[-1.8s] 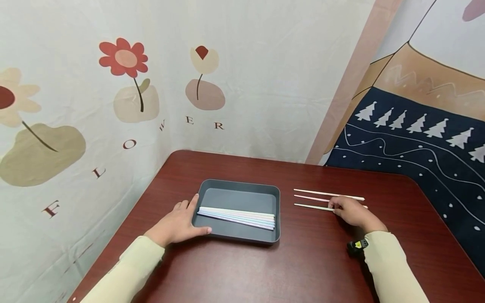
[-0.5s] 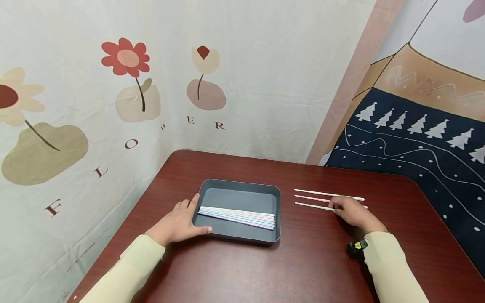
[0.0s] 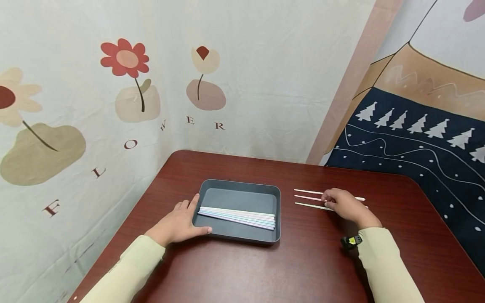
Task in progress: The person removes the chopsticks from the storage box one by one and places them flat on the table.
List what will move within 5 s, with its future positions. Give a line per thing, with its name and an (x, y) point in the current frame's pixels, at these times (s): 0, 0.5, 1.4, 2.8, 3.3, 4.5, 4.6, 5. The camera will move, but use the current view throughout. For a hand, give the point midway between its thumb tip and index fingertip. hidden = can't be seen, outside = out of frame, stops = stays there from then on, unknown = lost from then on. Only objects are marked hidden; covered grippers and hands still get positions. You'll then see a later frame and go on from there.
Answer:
pale green chopstick: hidden hidden hidden (236, 210) (240, 210) (240, 203) (240, 201) (244, 196)
right hand: (318, 203) (290, 195) (252, 193) (236, 211) (235, 211) (236, 205) (236, 203) (239, 198)

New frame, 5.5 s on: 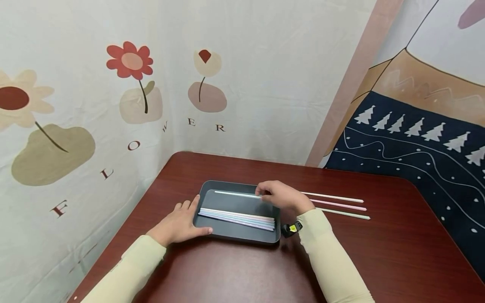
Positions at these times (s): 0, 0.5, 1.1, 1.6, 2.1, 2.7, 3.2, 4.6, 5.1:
pale green chopstick: (256, 196) (278, 199) (311, 205) (330, 213) (333, 217) stops
right hand: (252, 198) (274, 202) (305, 207) (325, 214) (330, 218) (330, 222) (330, 222) (296, 203) (267, 201)

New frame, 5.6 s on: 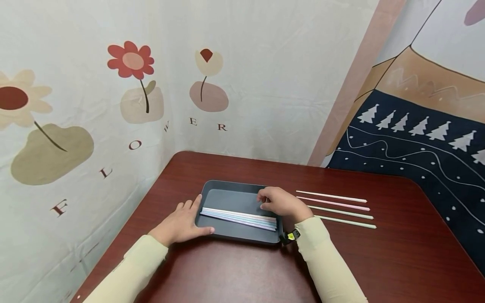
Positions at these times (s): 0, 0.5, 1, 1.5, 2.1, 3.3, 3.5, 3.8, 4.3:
cream chopstick: (239, 213) (239, 213) (239, 213) (239, 213) (242, 210) (244, 202) (247, 203) (258, 204) (277, 205)
right hand: (253, 205) (241, 206) (237, 211) (236, 213) (236, 213) (239, 204) (243, 204) (252, 204) (272, 205)

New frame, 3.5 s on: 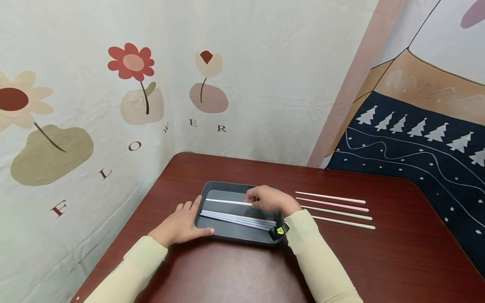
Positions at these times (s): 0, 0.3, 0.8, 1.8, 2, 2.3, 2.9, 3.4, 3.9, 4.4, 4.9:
cream chopstick: (247, 204) (257, 205) (277, 205) (332, 222) (336, 225) (336, 226) stops
right hand: (243, 205) (252, 205) (272, 206) (328, 223) (332, 226) (333, 227) (334, 231) (334, 232) (318, 220) (274, 206) (246, 206)

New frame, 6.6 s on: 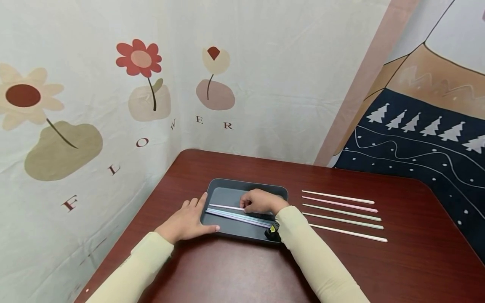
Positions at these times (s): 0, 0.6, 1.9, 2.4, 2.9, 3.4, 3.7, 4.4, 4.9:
pink chopstick: (245, 210) (245, 209) (262, 197) (290, 205) (325, 218) (342, 232) (345, 237) (348, 246) (348, 247)
right hand: (236, 212) (236, 210) (253, 198) (281, 205) (314, 216) (332, 230) (335, 236) (337, 243) (337, 244)

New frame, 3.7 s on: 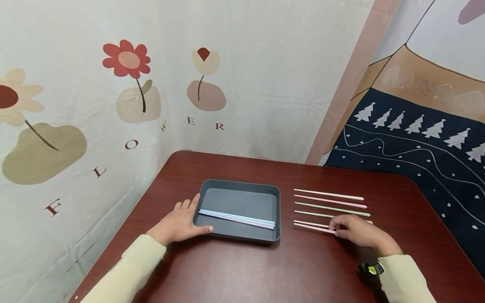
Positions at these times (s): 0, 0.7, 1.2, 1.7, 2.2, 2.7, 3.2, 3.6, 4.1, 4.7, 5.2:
right hand: (327, 234) (329, 240) (329, 241) (329, 241) (327, 238) (300, 219) (263, 211) (244, 209) (235, 215) (232, 216) (232, 212)

